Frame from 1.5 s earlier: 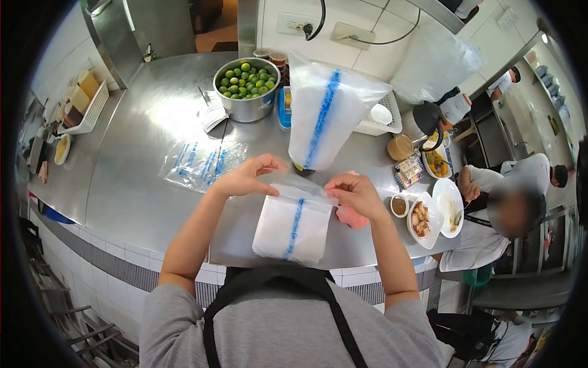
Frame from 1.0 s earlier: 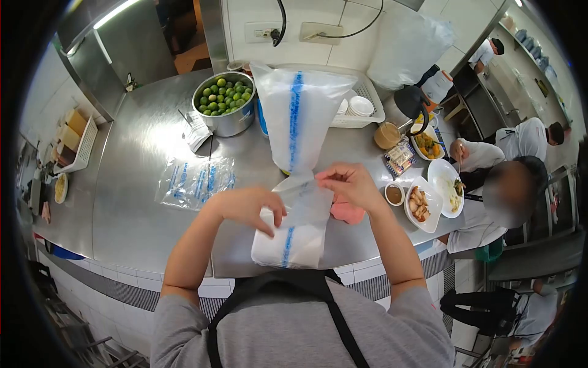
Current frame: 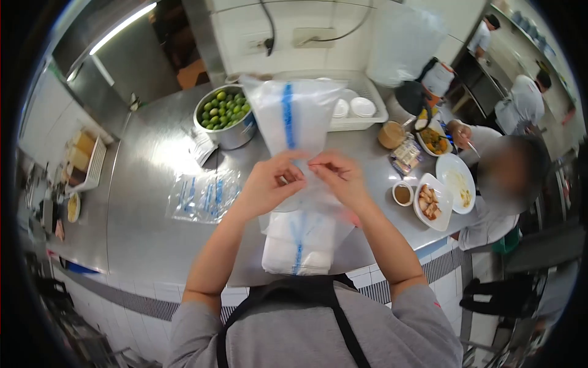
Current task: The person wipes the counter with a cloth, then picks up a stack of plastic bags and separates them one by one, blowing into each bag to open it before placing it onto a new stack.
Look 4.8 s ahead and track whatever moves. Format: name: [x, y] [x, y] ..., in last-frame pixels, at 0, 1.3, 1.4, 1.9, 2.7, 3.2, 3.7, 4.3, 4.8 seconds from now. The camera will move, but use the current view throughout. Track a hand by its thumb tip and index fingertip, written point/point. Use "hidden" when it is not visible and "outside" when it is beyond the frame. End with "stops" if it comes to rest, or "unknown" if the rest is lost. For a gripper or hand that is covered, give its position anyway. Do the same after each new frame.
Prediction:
pink cloth: [351, 217] [351, 217] [351, 217] [351, 217] [351, 217] [351, 217] [346, 200] [346, 206] [346, 206]
clear plastic bag with blue stripe: [305, 207] [304, 142] [294, 143] [297, 126] [291, 122] [293, 127] stops
left hand: [303, 185]/[304, 156] [269, 75]/[271, 79] [261, 79]/[270, 81] [266, 128]/[274, 127] [300, 175]/[298, 145] [274, 181]/[269, 167] [321, 232]/[329, 214] [270, 201]/[270, 194] [283, 199]/[280, 194]
right hand: [315, 167]/[312, 163] [337, 73]/[333, 78] [329, 82]/[321, 85] [315, 123]/[308, 124] [288, 168]/[307, 134] [337, 187]/[338, 167] [347, 192]/[349, 183] [314, 214]/[312, 209] [323, 191]/[322, 183]

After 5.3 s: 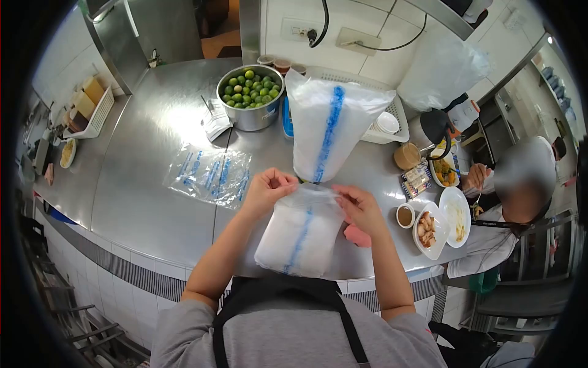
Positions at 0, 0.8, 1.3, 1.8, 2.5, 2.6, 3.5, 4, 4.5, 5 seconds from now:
pink cloth: [356, 234] [356, 234] [356, 234] [356, 234] [356, 234] [356, 234] [361, 220] [376, 238] stops
clear plastic bag with blue stripe: [301, 225] [326, 206] [340, 152] [326, 119] [336, 120] [333, 119] [322, 128] stops
clear plastic bag with blue stripe: hidden hidden hidden [303, 239] [303, 239] [303, 239] [303, 239] [302, 238] [304, 238] [312, 223]
left hand: [293, 183]/[290, 180] [304, 160]/[303, 167] [297, 91]/[306, 95] [294, 124]/[302, 101] [329, 107]/[313, 72] [344, 103]/[318, 74] [289, 214]/[295, 206] [296, 230]/[297, 218] [299, 219]/[283, 209] [287, 179]/[283, 174]
right hand: [337, 200]/[335, 194] [378, 170]/[377, 169] [356, 114]/[347, 113] [349, 142]/[376, 113] [369, 103]/[376, 79] [363, 92]/[357, 81] [350, 224]/[353, 211] [318, 231]/[318, 228] [322, 222]/[330, 216] [339, 196]/[340, 191]

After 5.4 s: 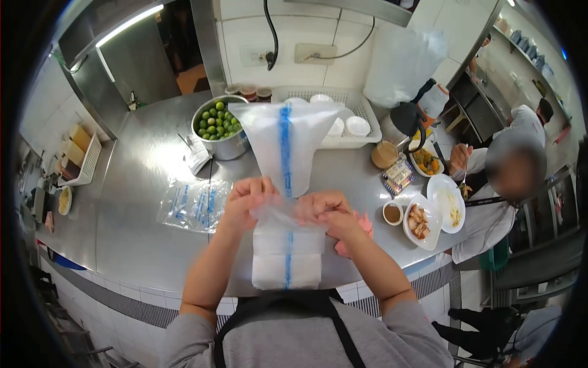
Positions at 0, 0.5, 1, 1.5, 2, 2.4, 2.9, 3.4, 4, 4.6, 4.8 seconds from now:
clear plastic bag with blue stripe: [288, 235] [286, 190] [278, 157] [280, 133] [286, 147] [286, 142] [286, 142] [286, 142] [286, 142] hidden hidden
clear plastic bag with blue stripe: hidden hidden [299, 265] [299, 265] [299, 265] [300, 262] [283, 210] [286, 225] [269, 237] [279, 177] [284, 169]
left hand: [264, 186]/[257, 195] [262, 115]/[262, 121] [260, 128]/[263, 122] [266, 160]/[266, 136] [295, 201]/[289, 178] [280, 242]/[281, 228] [244, 190]/[275, 192] [275, 206]/[276, 205] [271, 201]/[257, 206] [268, 86]/[258, 99] [259, 104]/[265, 112]
right hand: [317, 225]/[318, 225] [348, 117]/[348, 121] [317, 126]/[306, 128] [314, 156]/[324, 134] [284, 187]/[298, 155] [319, 244]/[320, 239] [316, 240]/[323, 240] [313, 200]/[301, 188] [320, 219]/[319, 220] [337, 86]/[339, 93] [320, 114]/[313, 115]

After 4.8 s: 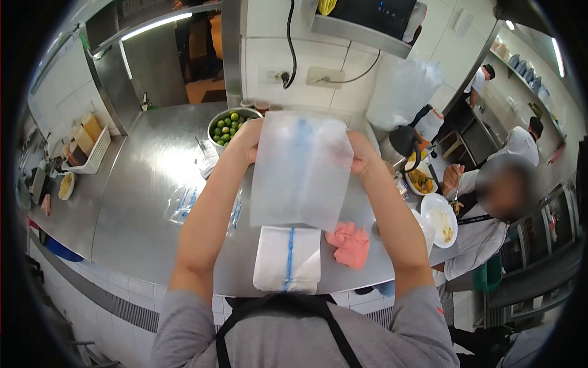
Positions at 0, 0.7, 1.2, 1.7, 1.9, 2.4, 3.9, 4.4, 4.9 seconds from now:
clear plastic bag with blue stripe: [300, 170] [301, 139] [304, 153] [305, 152] [305, 152] [305, 152] [305, 152] [305, 152] hidden
clear plastic bag with blue stripe: [288, 260] [288, 260] [288, 260] [289, 259] [289, 256] [292, 243] [291, 209] [309, 233] [311, 165]
left hand: [280, 116]/[284, 123] [296, 176]/[296, 155] [305, 193]/[299, 171] [281, 254]/[282, 247] [283, 241]/[282, 233] [295, 215]/[286, 209] [265, 153]/[260, 169] [298, 185]/[286, 191] [296, 99]/[293, 107]
right hand: [331, 129]/[324, 130] [291, 184]/[317, 147] [300, 200]/[306, 170] [303, 260]/[302, 255] [307, 235]/[305, 234] [312, 221]/[321, 218] [329, 181]/[325, 173] [343, 215]/[342, 212] [355, 113]/[352, 116]

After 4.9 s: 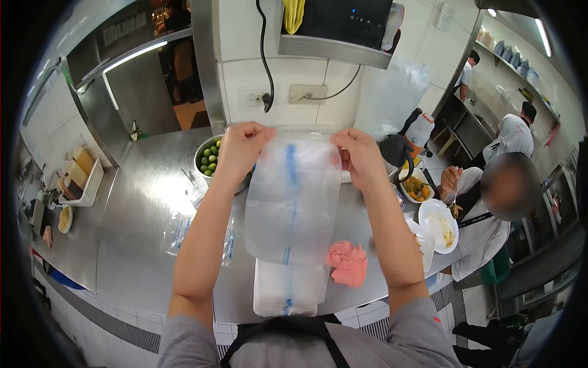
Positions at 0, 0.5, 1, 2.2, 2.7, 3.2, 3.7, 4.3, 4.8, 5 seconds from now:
clear plastic bag with blue stripe: [293, 198] [301, 179] [296, 193] [293, 173] [291, 179] stops
clear plastic bag with blue stripe: hidden [295, 283] [295, 283] [295, 283] [295, 283] [296, 283] [292, 263] [301, 254] [292, 255] [293, 250]
left hand: [272, 129]/[269, 137] [274, 128]/[271, 139] [264, 137]/[269, 143] [298, 207]/[293, 181] [277, 252]/[277, 238] [299, 262]/[303, 256] [270, 249]/[272, 246] [292, 251]/[289, 219] [271, 231]/[276, 218] [267, 223]/[265, 208]
right hand: [335, 136]/[333, 140] [350, 143]/[345, 145] [321, 148]/[313, 152] [286, 218]/[302, 185] [334, 241]/[336, 231] [326, 264]/[327, 261] [314, 252]/[318, 249] [312, 235]/[308, 231] [313, 223]/[313, 226] [312, 216]/[311, 214]

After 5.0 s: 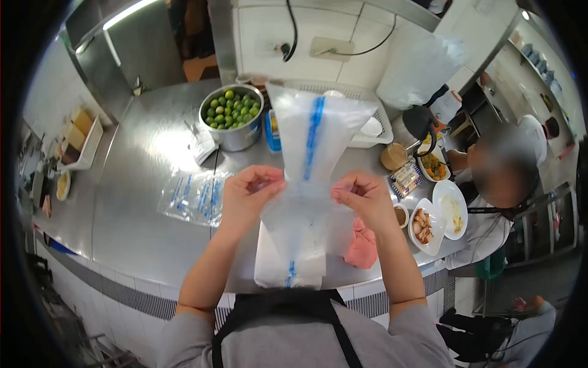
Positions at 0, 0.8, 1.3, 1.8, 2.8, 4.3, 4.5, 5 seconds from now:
clear plastic bag with blue stripe: [308, 221] [326, 222] [327, 167] [312, 134] [324, 134] [324, 134] [324, 134] hidden
clear plastic bag with blue stripe: hidden hidden hidden [293, 251] [293, 251] [315, 188] [317, 209] [334, 157]
left hand: [280, 186]/[280, 168] [292, 193]/[280, 194] [291, 83]/[293, 92] [282, 154]/[288, 161] [267, 233]/[265, 224] [296, 155]/[286, 156] [309, 174]/[290, 179] [313, 85]/[308, 94]
right hand: [335, 182]/[333, 181] [371, 195]/[372, 196] [360, 108]/[350, 111] [341, 161]/[338, 163] [326, 247]/[327, 240] [356, 168]/[354, 165] [361, 206]/[357, 206] [393, 95]/[389, 99]

